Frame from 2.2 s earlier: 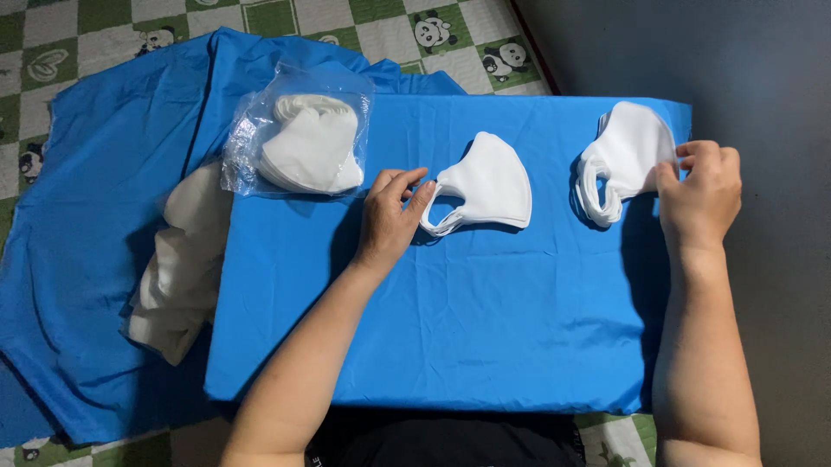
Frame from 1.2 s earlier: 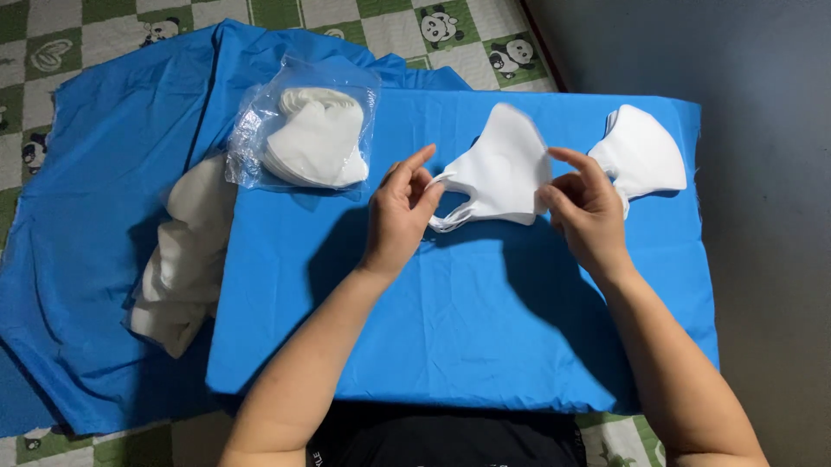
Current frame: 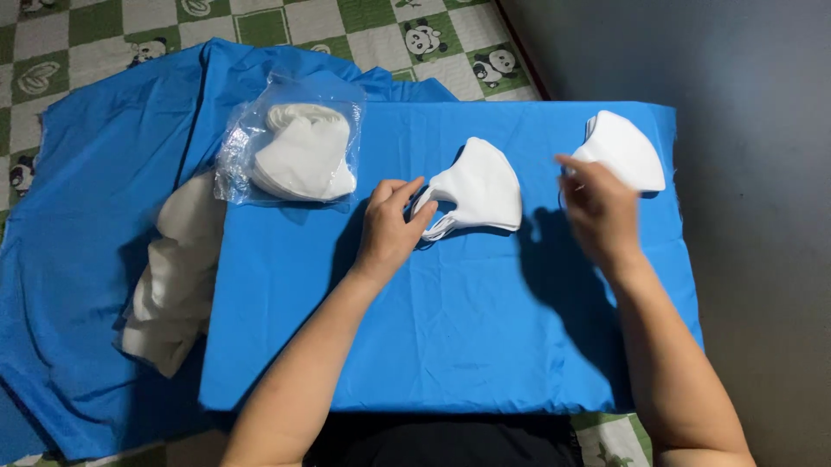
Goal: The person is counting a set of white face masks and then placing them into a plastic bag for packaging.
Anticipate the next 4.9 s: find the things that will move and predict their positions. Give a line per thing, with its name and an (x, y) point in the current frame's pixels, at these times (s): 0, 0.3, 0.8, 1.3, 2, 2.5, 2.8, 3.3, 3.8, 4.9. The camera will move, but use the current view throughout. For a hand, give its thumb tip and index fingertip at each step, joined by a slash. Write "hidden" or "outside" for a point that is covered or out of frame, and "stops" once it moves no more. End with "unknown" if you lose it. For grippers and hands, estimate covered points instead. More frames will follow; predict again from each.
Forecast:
white face mask: (625, 150) (625, 150) (616, 150) (615, 150) (575, 143) (498, 162) (482, 175) (478, 181) stops
left hand: (432, 204)/(421, 178) (426, 197)/(417, 174) (424, 196)/(418, 174) (424, 197)/(417, 174) (446, 215)/(431, 166) (429, 196)/(423, 161) (428, 200)/(422, 168) (423, 205)/(425, 180) (432, 201)/(420, 179) (423, 201)/(415, 180)
right hand: (561, 184)/(557, 160) (638, 168)/(675, 135) (631, 176)/(655, 161) (628, 177)/(660, 145) (618, 176)/(622, 167) (536, 193)/(546, 162) (520, 197)/(528, 164) (519, 205)/(507, 186) (581, 179)/(582, 154) (641, 172)/(656, 163)

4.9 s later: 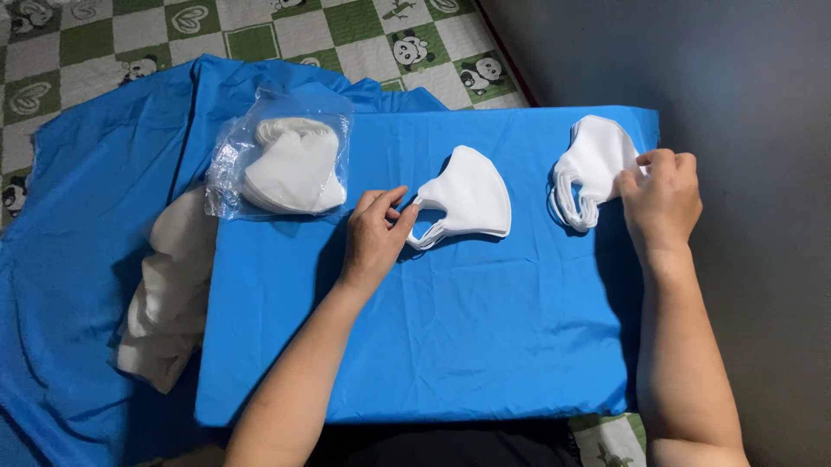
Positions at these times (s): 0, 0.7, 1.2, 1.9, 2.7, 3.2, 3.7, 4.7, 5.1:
white face mask: (601, 158) (473, 188) (476, 178) (468, 186) (471, 189) (471, 189) (471, 189) hidden hidden
white face mask: hidden (606, 157) (606, 157) (606, 157) (606, 157) (606, 157) (602, 159) (486, 199) (483, 170)
left hand: (414, 208)/(406, 188) (449, 232)/(435, 187) (412, 197)/(406, 170) (410, 205)/(409, 182) (423, 206)/(414, 186) (422, 209)/(410, 186) (422, 209)/(409, 186) (453, 236)/(441, 187) (429, 212)/(422, 177)
right hand: (629, 173)/(643, 164) (517, 206)/(521, 184) (515, 192)/(521, 162) (505, 202)/(498, 183) (575, 176)/(576, 149) (622, 178)/(646, 165) (623, 177)/(643, 158) (536, 205)/(542, 173) (531, 188)/(541, 157)

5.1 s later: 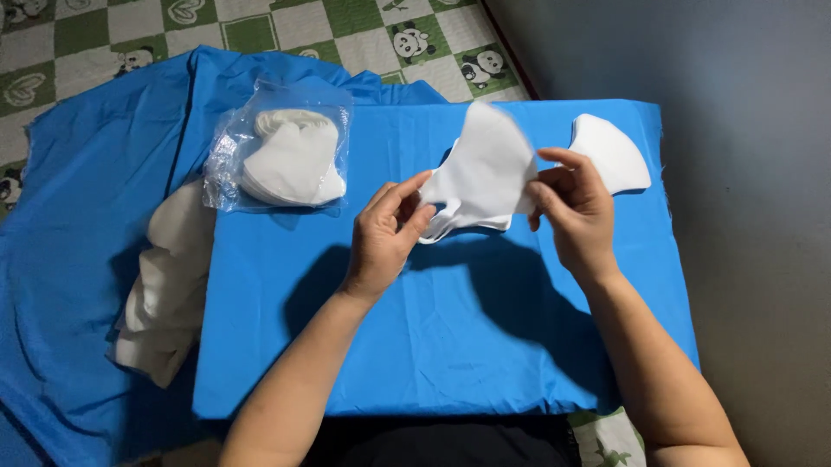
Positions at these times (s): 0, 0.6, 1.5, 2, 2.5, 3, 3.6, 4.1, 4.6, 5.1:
white face mask: (486, 166) (469, 178) (471, 184) (471, 184) (471, 184) (471, 184) hidden hidden hidden hidden
white face mask: (612, 153) (612, 153) (612, 153) (605, 155) (603, 155) (591, 133) (476, 164) (469, 180) stops
left hand: (429, 208)/(423, 173) (412, 204)/(414, 179) (420, 203)/(405, 177) (416, 201)/(404, 176) (415, 201)/(402, 176) (420, 200)/(404, 164) (411, 196)/(404, 162) (417, 204)/(411, 175) (416, 211)/(411, 183) (416, 199)/(404, 175)
right hand: (533, 184)/(543, 153) (509, 193)/(507, 169) (565, 171)/(564, 149) (614, 181)/(648, 159) (616, 179)/(649, 147) (645, 166)/(644, 147) (519, 188)/(524, 153) (509, 195)/(502, 172) (508, 200)/(494, 188) (615, 172)/(647, 137)

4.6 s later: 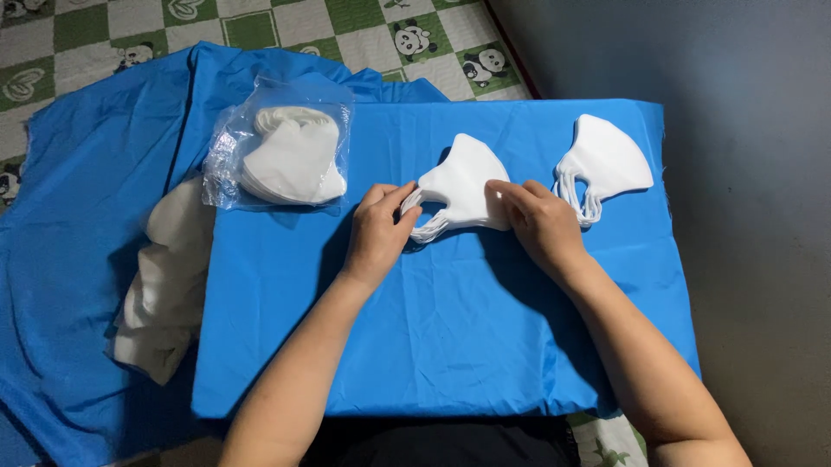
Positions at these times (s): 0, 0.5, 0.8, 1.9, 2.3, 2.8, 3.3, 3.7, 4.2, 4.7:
white face mask: (610, 156) (610, 156) (607, 155) (486, 187) (481, 166) (474, 172) (470, 177) stops
left hand: (417, 208)/(412, 180) (417, 197)/(405, 172) (417, 197)/(405, 173) (456, 239)/(437, 167) (412, 195)/(405, 160) (408, 190)/(401, 161) (415, 200)/(408, 171) (418, 212)/(412, 182) (422, 203)/(410, 180) (415, 198)/(407, 176)
right hand: (509, 199)/(496, 187) (617, 171)/(649, 136) (614, 181)/(649, 162) (553, 210)/(545, 183) (524, 186)/(529, 152) (516, 188)/(515, 159) (514, 190)/(508, 167) (509, 194)/(495, 183) (553, 177)/(548, 155) (608, 180)/(645, 169)

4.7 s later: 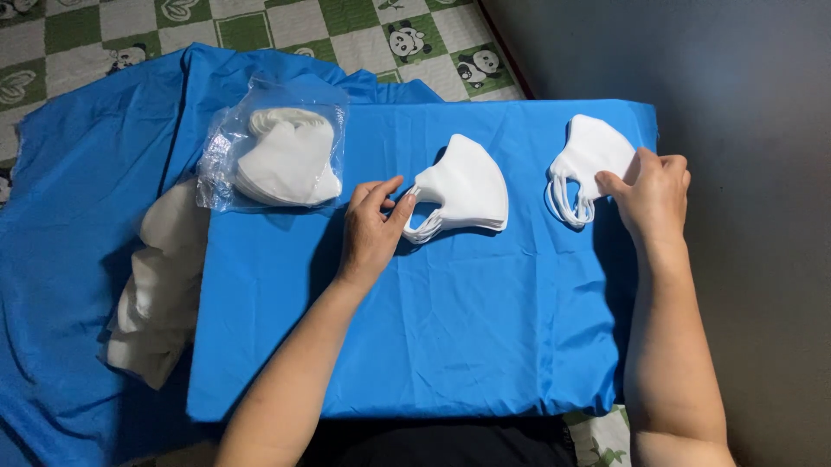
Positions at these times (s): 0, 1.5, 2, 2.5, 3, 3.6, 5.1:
white face mask: (597, 154) (467, 167) (462, 176) (461, 179) (465, 180) (465, 180) hidden
white face mask: hidden (591, 153) (591, 153) (591, 153) (591, 153) (595, 154) (469, 163)
left hand: (409, 199)/(401, 177) (391, 183)/(386, 152) (407, 202)/(402, 179) (410, 209)/(406, 183) (413, 201)/(400, 178) (412, 201)/(401, 177) (402, 197)/(396, 164)
right hand: (601, 178)/(637, 167) (511, 183)/(518, 150) (505, 189)/(500, 164) (499, 191)/(489, 180) (591, 162)/(598, 138) (610, 174)/(646, 142) (514, 178)/(521, 146)

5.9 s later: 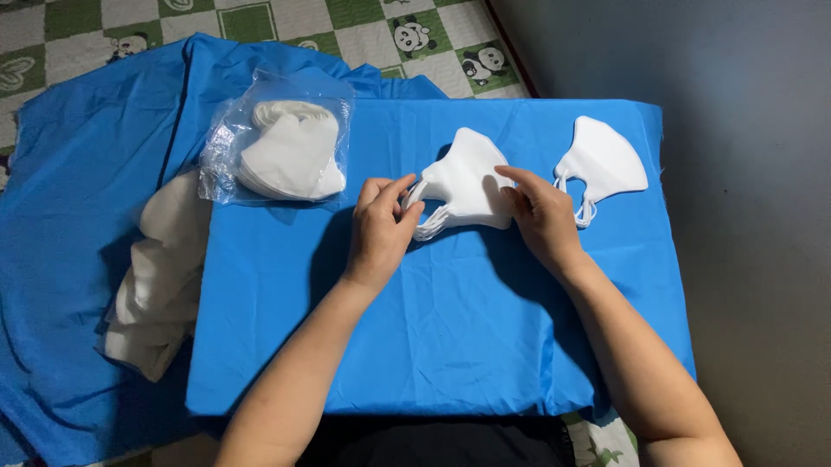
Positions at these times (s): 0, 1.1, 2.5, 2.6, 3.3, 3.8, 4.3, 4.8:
white face mask: (606, 157) (606, 157) (599, 137) (576, 148) (480, 162) (478, 161) (471, 174) (465, 176)
left hand: (419, 203)/(412, 175) (420, 196)/(404, 172) (418, 196)/(408, 165) (429, 206)/(417, 161) (409, 190)/(401, 158) (417, 192)/(410, 163) (417, 202)/(410, 172) (414, 202)/(415, 174)
right hand: (507, 187)/(500, 168) (606, 175)/(646, 137) (642, 152)/(643, 144) (622, 168)/(624, 150) (524, 176)/(529, 144) (521, 176)/(521, 152) (506, 182)/(498, 167) (506, 191)/(492, 183)

